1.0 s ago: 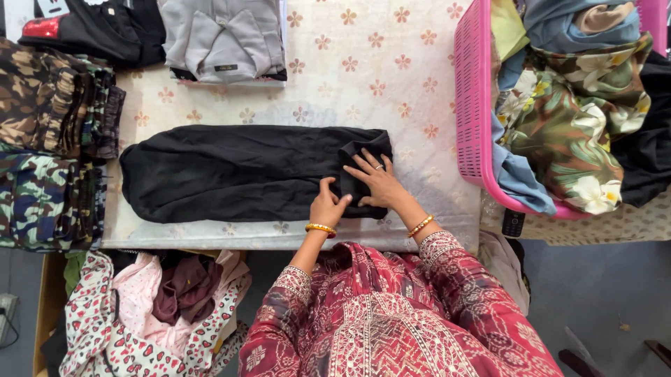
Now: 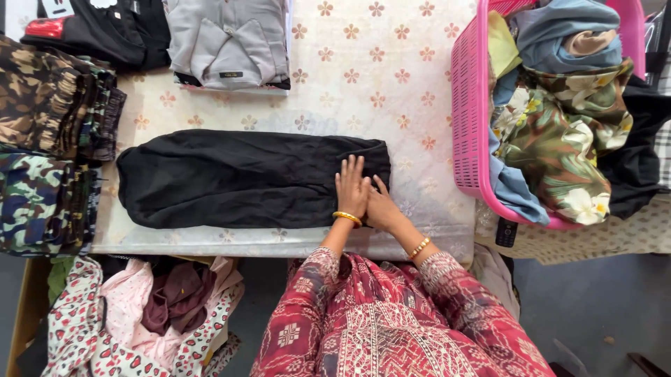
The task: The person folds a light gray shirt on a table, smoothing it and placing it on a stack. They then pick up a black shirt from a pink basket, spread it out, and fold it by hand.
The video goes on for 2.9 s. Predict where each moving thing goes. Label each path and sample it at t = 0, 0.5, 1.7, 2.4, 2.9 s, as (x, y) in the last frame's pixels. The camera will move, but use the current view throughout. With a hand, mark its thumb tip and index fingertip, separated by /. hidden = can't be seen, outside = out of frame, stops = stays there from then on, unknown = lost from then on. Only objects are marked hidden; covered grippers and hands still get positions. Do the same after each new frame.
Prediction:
black shirt: (255, 180) (249, 179) (222, 177) (271, 164) (266, 170)
left hand: (369, 179)/(362, 158) (354, 172)/(351, 155) (272, 186)/(266, 173) (334, 211)/(337, 181) (313, 204)/(318, 180)
right hand: (364, 214)/(353, 188) (354, 186)/(361, 163) (302, 163)/(323, 140) (349, 176)/(369, 142) (344, 165)/(319, 154)

